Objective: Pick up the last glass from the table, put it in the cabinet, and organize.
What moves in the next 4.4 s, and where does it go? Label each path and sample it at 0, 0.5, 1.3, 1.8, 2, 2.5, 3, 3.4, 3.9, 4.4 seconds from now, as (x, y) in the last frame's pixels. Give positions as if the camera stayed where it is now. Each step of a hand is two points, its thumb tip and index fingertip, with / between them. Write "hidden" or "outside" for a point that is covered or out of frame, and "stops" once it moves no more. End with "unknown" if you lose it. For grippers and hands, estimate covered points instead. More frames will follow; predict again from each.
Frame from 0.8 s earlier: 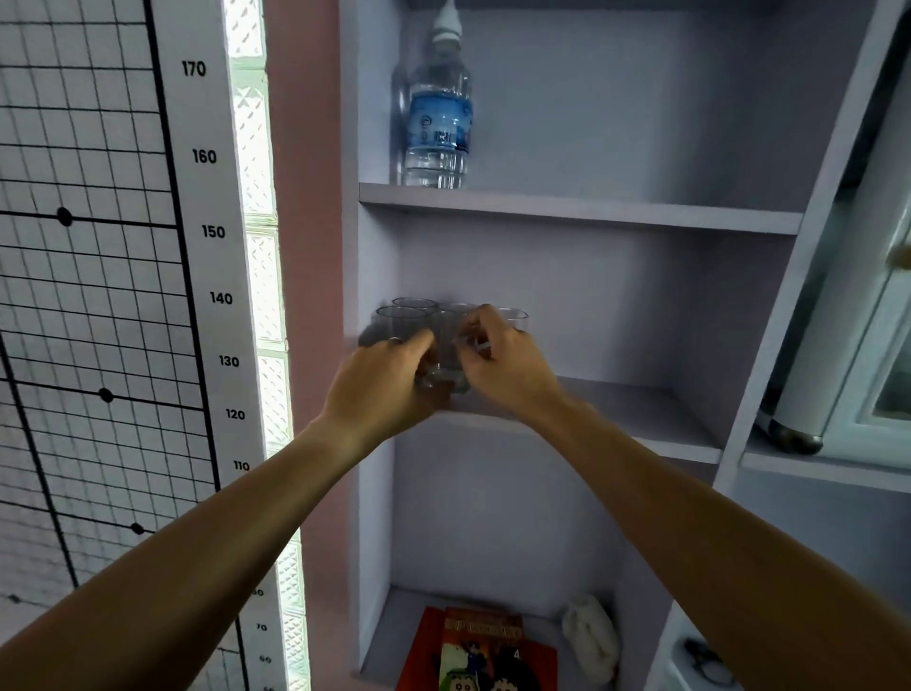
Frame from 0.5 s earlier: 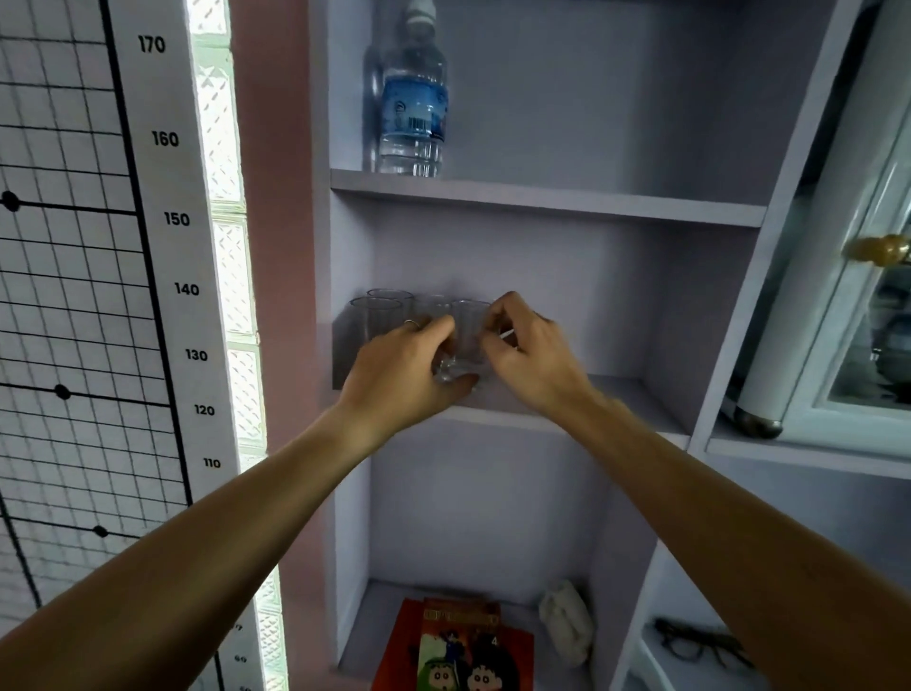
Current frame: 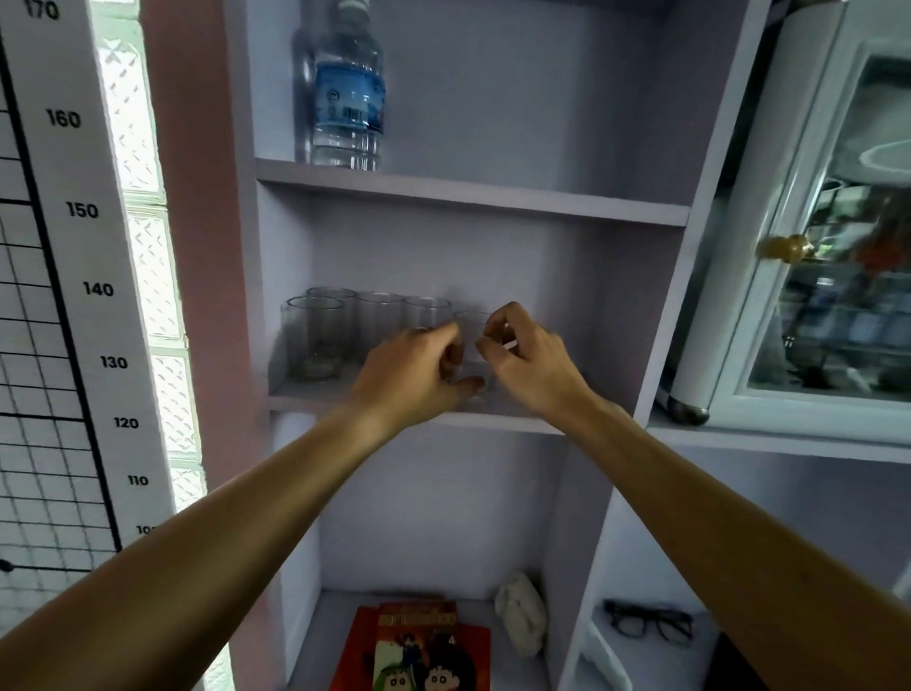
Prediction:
clear drinking glass: (315, 339) (315, 339) (315, 339) (323, 335) (316, 333) (424, 339) (513, 342) (522, 344) stops
left hand: (484, 381)/(451, 365) (463, 362)/(463, 348) (450, 364)/(433, 344) (339, 358)/(315, 330) (334, 363)/(311, 339) (440, 369)/(405, 342) (528, 382)/(498, 361) (527, 375)/(506, 353) (525, 372)/(508, 343) (495, 363)/(484, 341)
right hand: (484, 343)/(487, 331) (482, 351)/(490, 312) (478, 352)/(475, 325) (352, 335)/(332, 302) (338, 327)/(330, 314) (443, 324)/(441, 320) (533, 339)/(526, 333) (538, 344)/(535, 318) (537, 348)/(533, 315) (529, 347)/(534, 313)

